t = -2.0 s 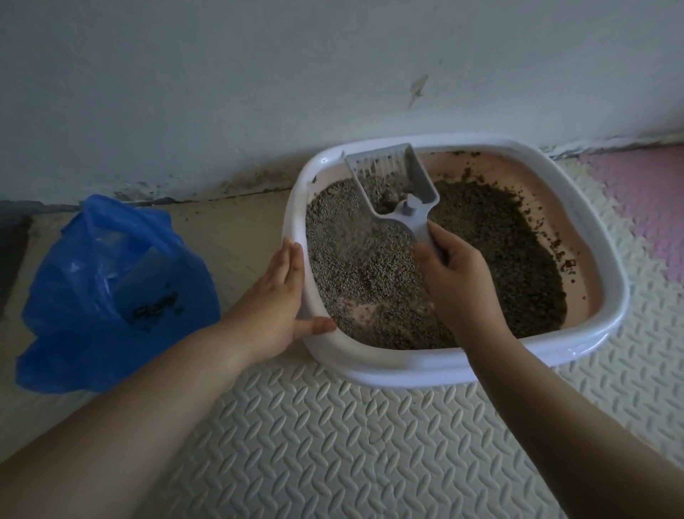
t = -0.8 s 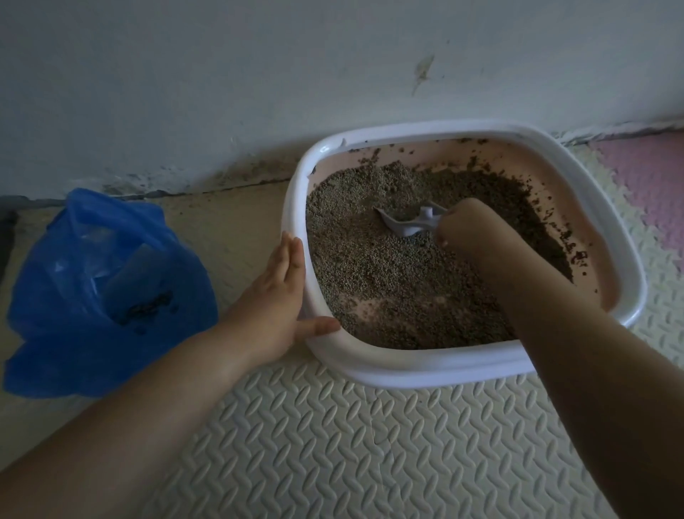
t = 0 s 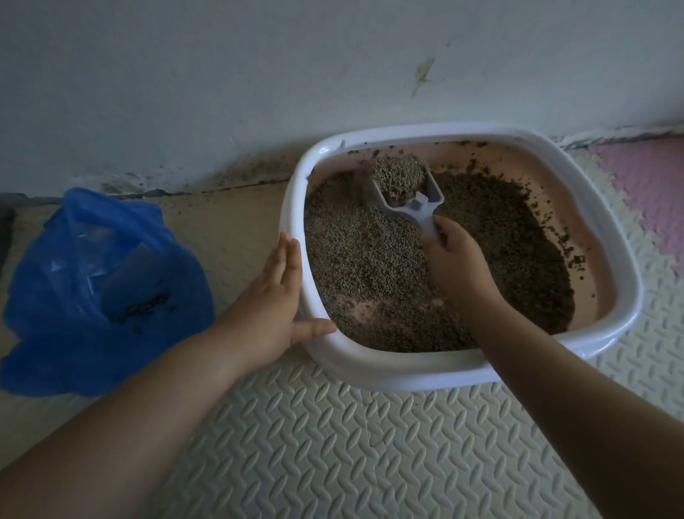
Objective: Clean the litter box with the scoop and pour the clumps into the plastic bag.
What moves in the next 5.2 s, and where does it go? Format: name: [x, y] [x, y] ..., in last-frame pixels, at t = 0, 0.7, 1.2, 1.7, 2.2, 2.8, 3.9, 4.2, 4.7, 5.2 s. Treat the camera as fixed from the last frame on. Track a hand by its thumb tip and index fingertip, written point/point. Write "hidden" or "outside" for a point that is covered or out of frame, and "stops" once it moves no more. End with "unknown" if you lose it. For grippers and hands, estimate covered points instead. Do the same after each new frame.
gray slotted litter scoop: [410, 198] [412, 231] [409, 227] [399, 235] [386, 239] [198, 287] [120, 295] [126, 304] [127, 303] [232, 255]
blue plastic bag: [108, 295] [108, 295] [108, 295] [108, 295] [108, 295] [108, 295] [114, 327] [116, 325] [117, 329] [127, 317]
left hand: [338, 324]/[295, 235] [338, 325]/[294, 238] [337, 325]/[295, 236] [338, 323]/[295, 235] [333, 320]/[295, 232] [67, 312]/[53, 283] [41, 335]/[57, 283] [36, 346]/[52, 292] [41, 340]/[53, 286] [106, 297]/[107, 244]
right hand: [425, 229]/[421, 223] [433, 272]/[434, 247] [430, 276]/[433, 245] [433, 278]/[426, 249] [427, 283]/[417, 251] [256, 292]/[235, 274] [175, 295]/[157, 277] [190, 307]/[170, 282] [197, 299]/[186, 286] [326, 275]/[298, 295]

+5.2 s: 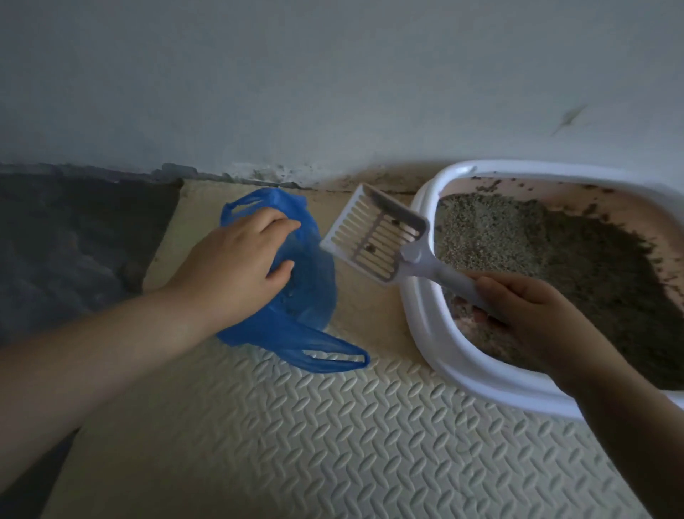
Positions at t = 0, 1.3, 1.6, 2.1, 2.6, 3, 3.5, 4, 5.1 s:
gray slotted litter scoop: [395, 246] [472, 260] [471, 236] [526, 234] [540, 239] [533, 241] [517, 243] [498, 226] [560, 251]
blue plastic bag: [284, 280] [260, 269] stops
left hand: [291, 259]/[296, 219] [445, 276]/[434, 224] stops
right hand: [475, 280]/[451, 290] [495, 279]/[498, 299] [485, 265]/[488, 281] [544, 271]/[544, 304] [560, 282]/[551, 287] [560, 282]/[556, 278] [536, 250]/[534, 268] [506, 254]/[507, 248] [566, 295]/[568, 279]

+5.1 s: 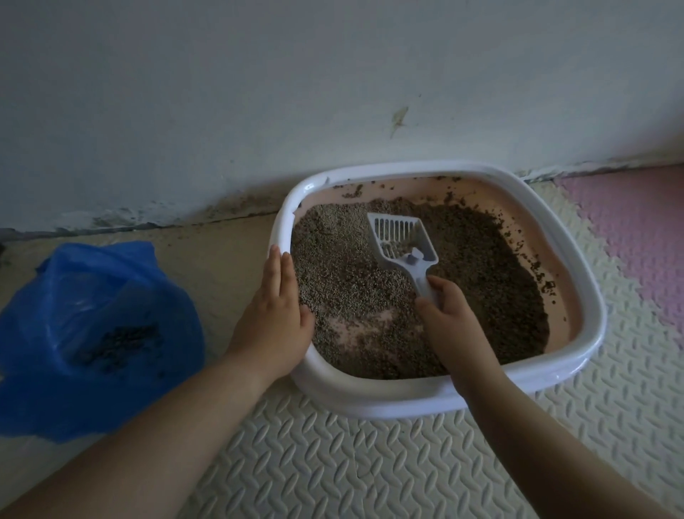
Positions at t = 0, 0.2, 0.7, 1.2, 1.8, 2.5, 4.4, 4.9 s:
gray slotted litter scoop: [408, 250] [423, 280] [429, 266] [419, 229] [420, 224] [425, 233] hidden [467, 247]
right hand: [419, 293]/[422, 275] [442, 307]/[440, 291] [449, 271]/[455, 288] [431, 259]/[431, 263] [426, 272]/[423, 273] [435, 287]/[433, 273] unknown

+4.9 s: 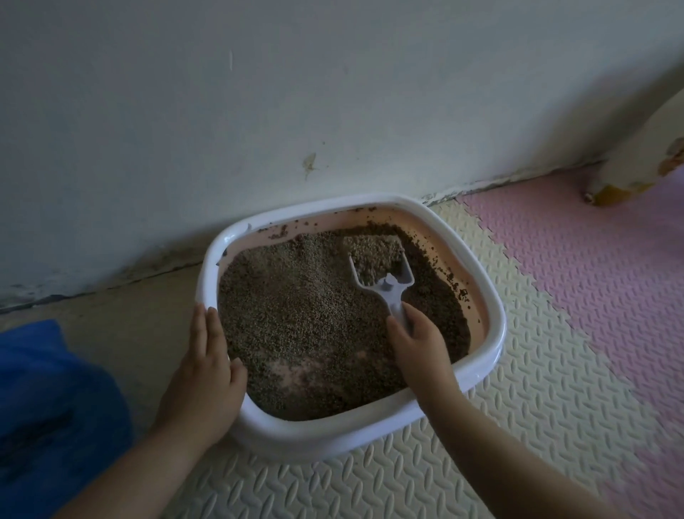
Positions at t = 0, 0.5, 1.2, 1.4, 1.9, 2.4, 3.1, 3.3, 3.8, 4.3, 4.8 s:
gray slotted litter scoop: [384, 275] [369, 300] [354, 299] [351, 300] [327, 314] [205, 354] [30, 430] outside outside [2, 451] [49, 420]
blue plastic bag: [45, 419] [45, 419] [45, 419] [45, 419] [45, 419] [45, 419] [32, 459] [21, 456] [15, 461] [11, 466] [1, 471]
left hand: [239, 356]/[213, 308] [238, 354]/[213, 305] [236, 356]/[213, 308] [238, 354]/[215, 308] [245, 351]/[212, 303] [22, 449]/[22, 384] outside outside outside outside outside
right hand: [391, 315]/[382, 315] [397, 340]/[391, 319] [388, 345]/[380, 320] [382, 347]/[376, 323] [368, 353]/[364, 330] [266, 371]/[251, 357] [82, 421]/[67, 402] [49, 424]/[6, 409] [68, 426]/[39, 410] [82, 430]/[63, 408] [145, 399]/[138, 433]

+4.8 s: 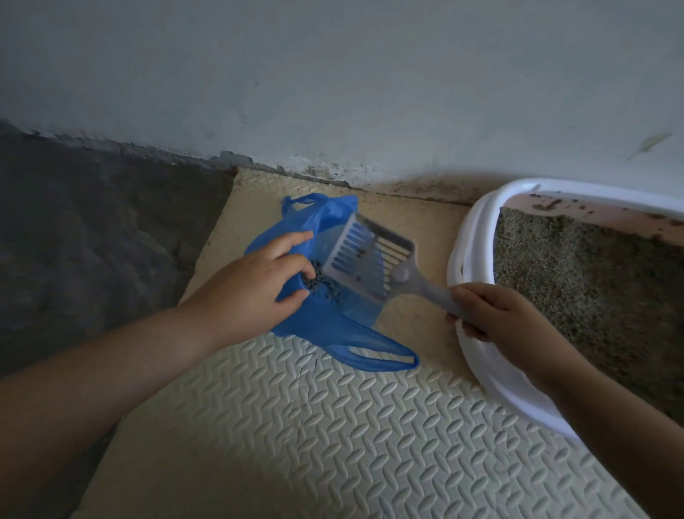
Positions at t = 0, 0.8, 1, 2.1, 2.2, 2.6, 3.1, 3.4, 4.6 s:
gray slotted litter scoop: [387, 268] [551, 299] [555, 300] [597, 303] [602, 299] [632, 293] [596, 309] [608, 314] [657, 323]
blue plastic bag: [318, 282] [319, 262] stops
left hand: [307, 290]/[311, 281] [547, 369]/[531, 362] [569, 399]/[540, 391] [526, 349]/[516, 345] [528, 340]/[521, 337] [567, 322]/[557, 303] [560, 304]/[564, 292] [578, 299]/[571, 295] [636, 309]/[622, 310]
right hand: [454, 290]/[440, 310] [549, 356]/[533, 347] [542, 359]/[531, 349] [593, 309]/[574, 327] [595, 309]/[586, 329] [610, 312]/[608, 326] outside/[682, 398] outside outside

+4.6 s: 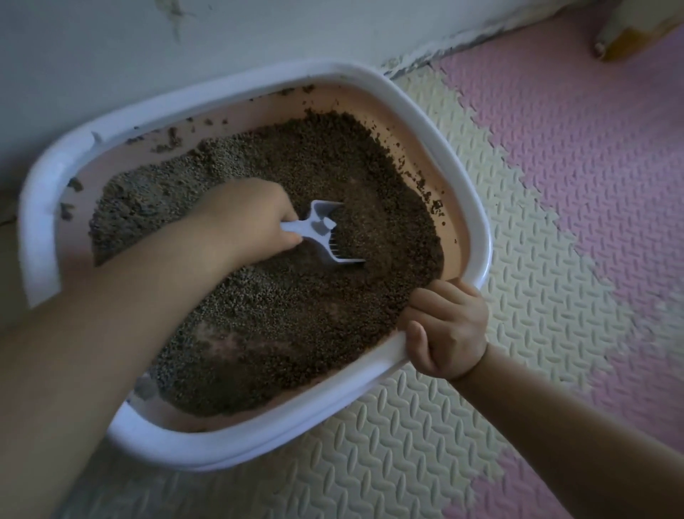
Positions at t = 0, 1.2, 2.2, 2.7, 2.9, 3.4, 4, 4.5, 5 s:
gray slotted litter scoop: [327, 229] [340, 195] [324, 210] [260, 195] [256, 183] [324, 157] [342, 151] [297, 178] [295, 207]
left hand: [300, 229]/[297, 233] [292, 222]/[288, 204] [273, 241]/[266, 211] [221, 207]/[220, 195] [227, 188]/[224, 188] [302, 168]/[292, 173] [310, 182]/[295, 166] [250, 221]/[239, 197] [234, 253]/[226, 217]

